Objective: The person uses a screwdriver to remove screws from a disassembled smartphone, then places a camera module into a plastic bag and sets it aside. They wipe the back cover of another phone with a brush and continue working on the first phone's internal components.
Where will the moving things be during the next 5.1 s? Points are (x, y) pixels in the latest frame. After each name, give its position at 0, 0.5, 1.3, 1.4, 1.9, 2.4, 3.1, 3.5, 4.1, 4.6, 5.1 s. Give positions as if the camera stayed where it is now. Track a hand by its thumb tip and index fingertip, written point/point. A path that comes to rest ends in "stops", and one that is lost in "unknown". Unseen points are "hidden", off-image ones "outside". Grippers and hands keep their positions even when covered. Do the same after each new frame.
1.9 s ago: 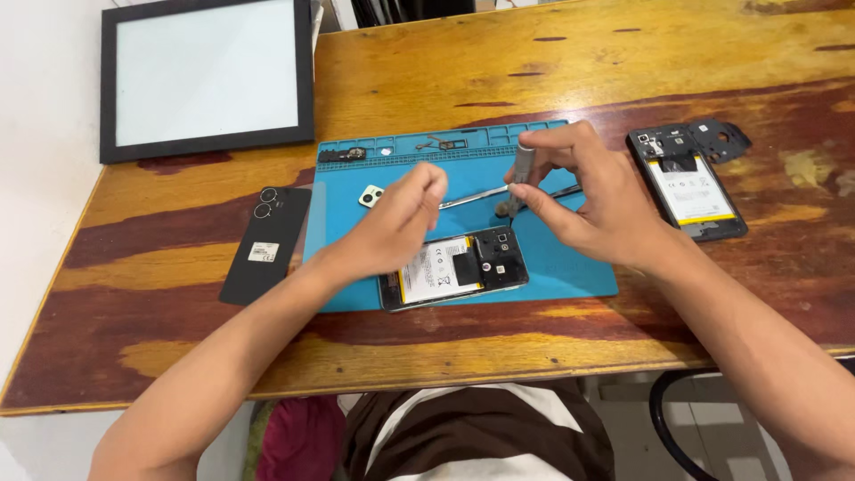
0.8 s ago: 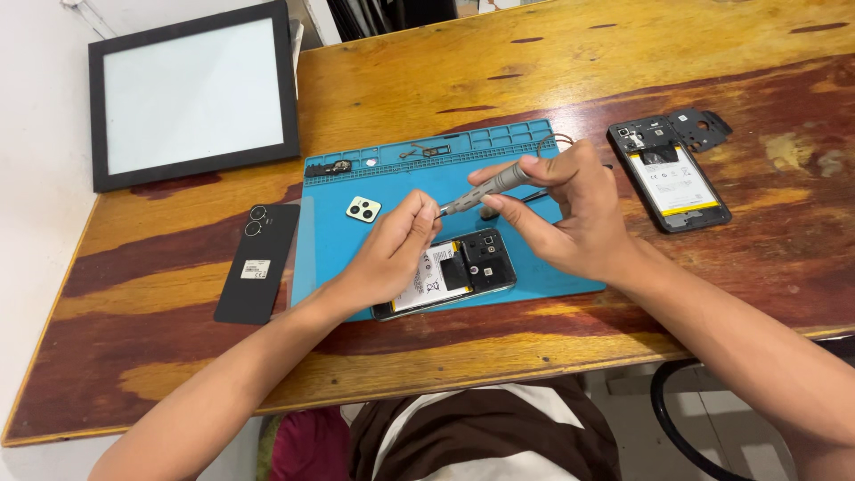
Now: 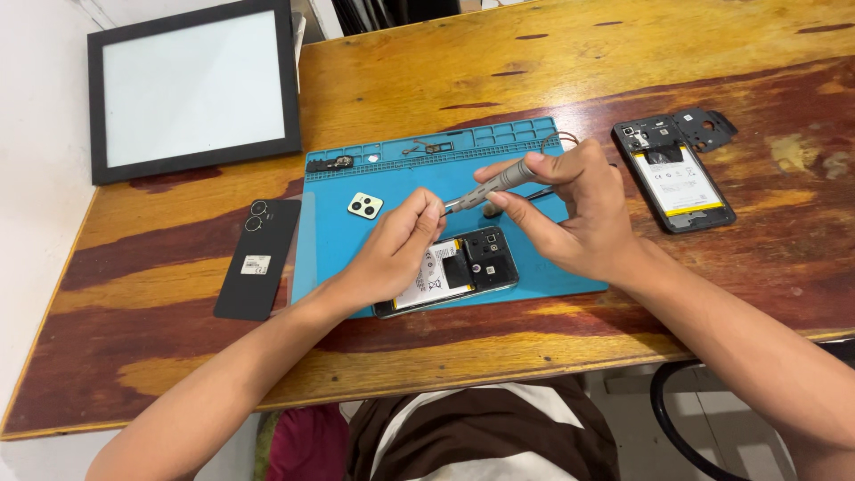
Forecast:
gray precision screwdriver: (493, 184) (505, 183) (496, 186) (496, 186) (495, 186) (500, 189) (503, 192) (502, 195) (504, 195) (509, 178) (510, 185)
left hand: (439, 206)/(438, 230) (444, 212)/(454, 224) (447, 215)/(456, 227) (447, 215)/(456, 227) (447, 215)/(457, 230) (440, 215)/(450, 226) (399, 175)/(400, 162) (403, 173)/(399, 168) (392, 166)/(385, 167) (415, 177)/(413, 191) (439, 191)/(443, 223)
right hand: (504, 197)/(538, 176) (498, 194)/(501, 152) (492, 202)/(487, 161) (492, 201)/(487, 162) (494, 204)/(491, 169) (503, 209)/(509, 177) (508, 212)/(519, 192) (504, 218)/(501, 184) (501, 217)/(503, 174) (510, 193)/(519, 150) (518, 192)/(553, 151)

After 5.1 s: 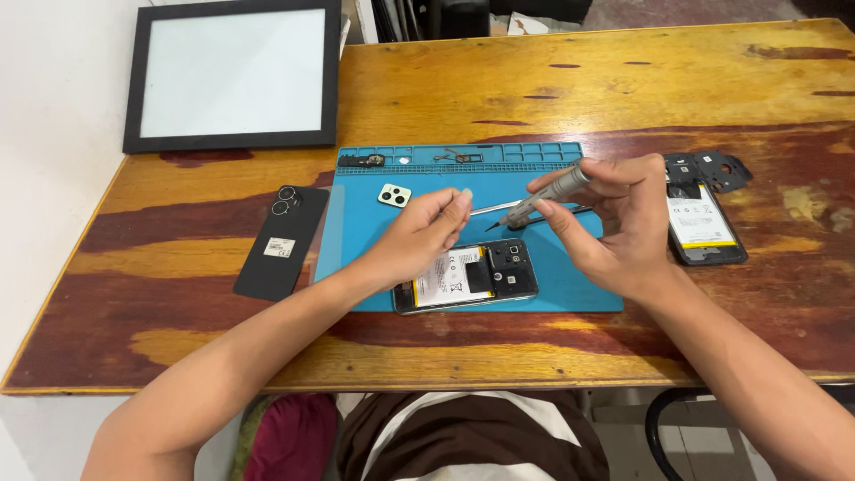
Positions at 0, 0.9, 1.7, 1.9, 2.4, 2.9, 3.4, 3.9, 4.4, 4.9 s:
gray precision screwdriver: (541, 199) (533, 197) (534, 197) (534, 198) (515, 227) (507, 231) stops
left hand: (466, 197)/(465, 229) (472, 209)/(471, 236) (474, 209)/(473, 236) (474, 211)/(474, 237) (468, 292)/(484, 249) (481, 309)/(488, 251) (432, 169)/(437, 178) (414, 177)/(427, 171) (418, 179)/(423, 162) (424, 177)/(419, 176)
right hand: (547, 206)/(588, 171) (539, 207)/(585, 178) (539, 207)/(585, 178) (539, 207)/(583, 178) (517, 235)/(530, 197) (506, 239)/(514, 204) (509, 255)/(509, 215) (516, 254)/(520, 219) (512, 258)/(517, 218) (511, 254)/(523, 222)

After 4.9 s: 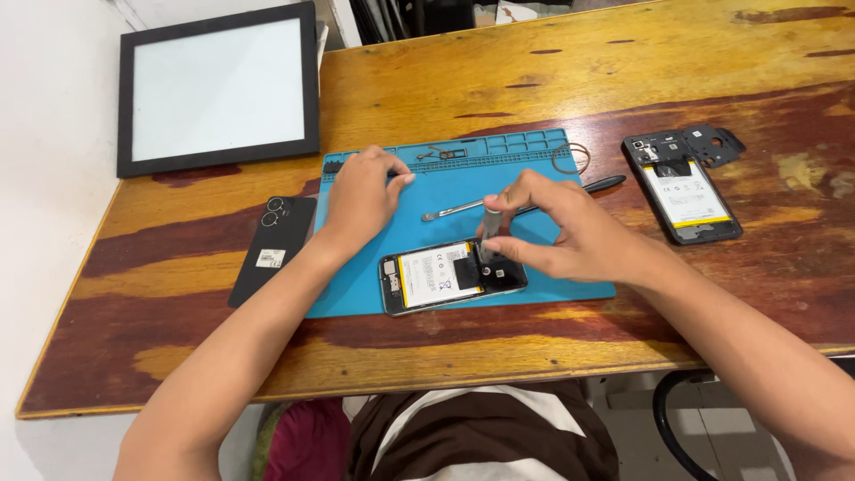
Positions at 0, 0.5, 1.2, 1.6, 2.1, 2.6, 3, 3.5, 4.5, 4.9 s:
gray precision screwdriver: (489, 228) (505, 198) (507, 191) (505, 192) (504, 193) (505, 191) (506, 191) (504, 189) (516, 195) (514, 206)
left hand: (409, 178)/(405, 177) (412, 160)/(410, 175) (448, 192)/(439, 222) (450, 195)/(446, 229) (450, 194)/(448, 229) (450, 197)/(451, 229) (449, 196)/(454, 228) (449, 195)/(452, 230) (422, 272)/(426, 257) (424, 263)/(427, 254)
right hand: (494, 250)/(504, 216) (510, 214)/(518, 173) (519, 200)/(561, 173) (515, 201)/(559, 181) (513, 200)/(556, 182) (511, 199)/(554, 183) (512, 197)/(555, 182) (512, 196)/(555, 183) (512, 199)/(521, 162) (507, 214)/(509, 177)

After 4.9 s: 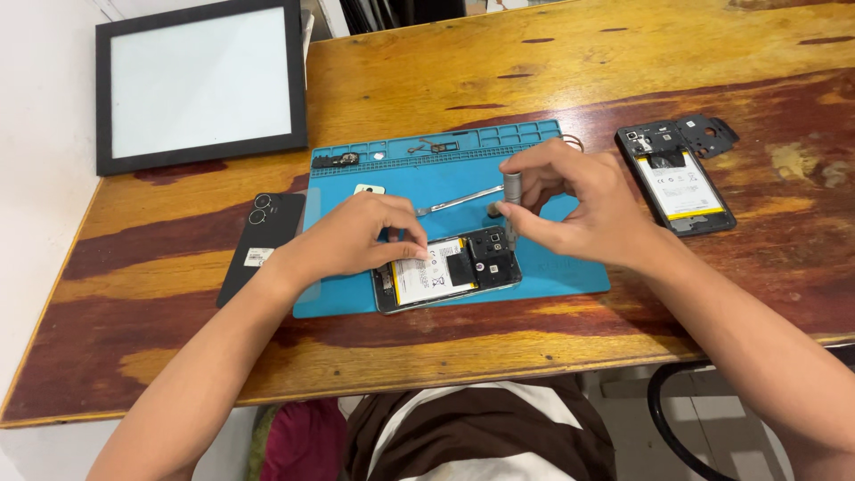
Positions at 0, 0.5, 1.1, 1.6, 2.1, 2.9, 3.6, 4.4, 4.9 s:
gray precision screwdriver: (512, 199) (507, 204) (511, 221) (520, 218) (512, 219) (515, 195) (503, 194) stops
left hand: (421, 259)/(424, 249) (422, 226)/(414, 218) (403, 176)/(395, 191) (445, 215)/(443, 240) (444, 215)/(445, 234) (451, 224)/(449, 250) (445, 213)/(446, 242) stops
right hand: (504, 207)/(506, 170) (499, 215)/(499, 180) (528, 244)/(535, 219) (533, 241)/(542, 215) (527, 248)/(531, 218) (521, 211)/(525, 176) (523, 199)/(556, 175) stops

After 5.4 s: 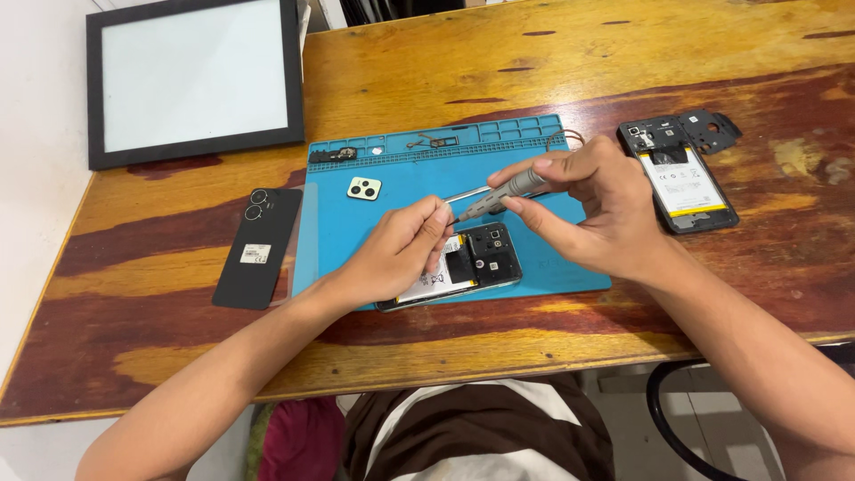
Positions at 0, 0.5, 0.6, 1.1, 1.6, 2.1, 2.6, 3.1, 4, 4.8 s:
gray precision screwdriver: (502, 192) (515, 206) (514, 210) (506, 216) (508, 224) (521, 234) (526, 231) (521, 237) (518, 185) (507, 195)
left hand: (447, 210)/(449, 239) (469, 303)/(473, 246) (470, 309)/(482, 248) (468, 306)/(481, 251) (467, 307)/(479, 252) (457, 235)/(461, 210) (421, 188)/(425, 171) (418, 177)/(411, 171) (433, 176)/(438, 209) (442, 182)/(445, 217)
right hand: (518, 202)/(553, 177) (513, 216)/(512, 178) (512, 217)/(507, 179) (504, 226)/(495, 191) (515, 238)/(517, 216) (545, 246)/(543, 226) (539, 244)/(546, 231) (537, 259)/(543, 231) (538, 198)/(586, 181) (519, 202)/(564, 188)

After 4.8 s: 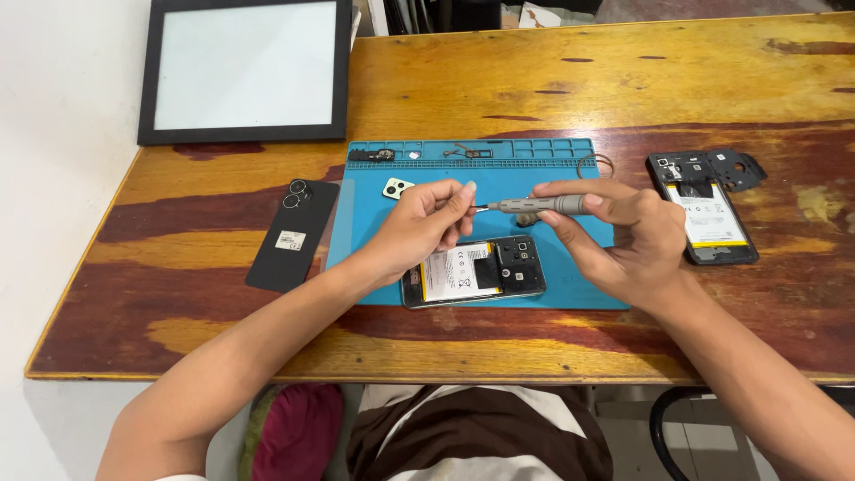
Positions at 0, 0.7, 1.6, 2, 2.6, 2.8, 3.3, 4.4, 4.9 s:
gray precision screwdriver: (537, 204) (539, 200) (536, 203) (538, 204) (538, 204) (537, 205) (537, 202) (523, 215) (429, 254)
left hand: (471, 188)/(470, 221) (472, 189)/(474, 220) (469, 189)/(467, 222) (471, 190)/(470, 222) (471, 190)/(471, 222) (472, 189)/(471, 223) (471, 190)/(470, 226) (438, 158)/(479, 197) (415, 149)/(461, 186)
right hand: (547, 213)/(594, 203) (549, 210)/(598, 196) (548, 210)/(600, 201) (548, 212)/(600, 199) (547, 212)/(601, 201) (547, 217)/(595, 200) (548, 211)/(600, 200) (531, 221)/(572, 193) (440, 260)/(435, 227)

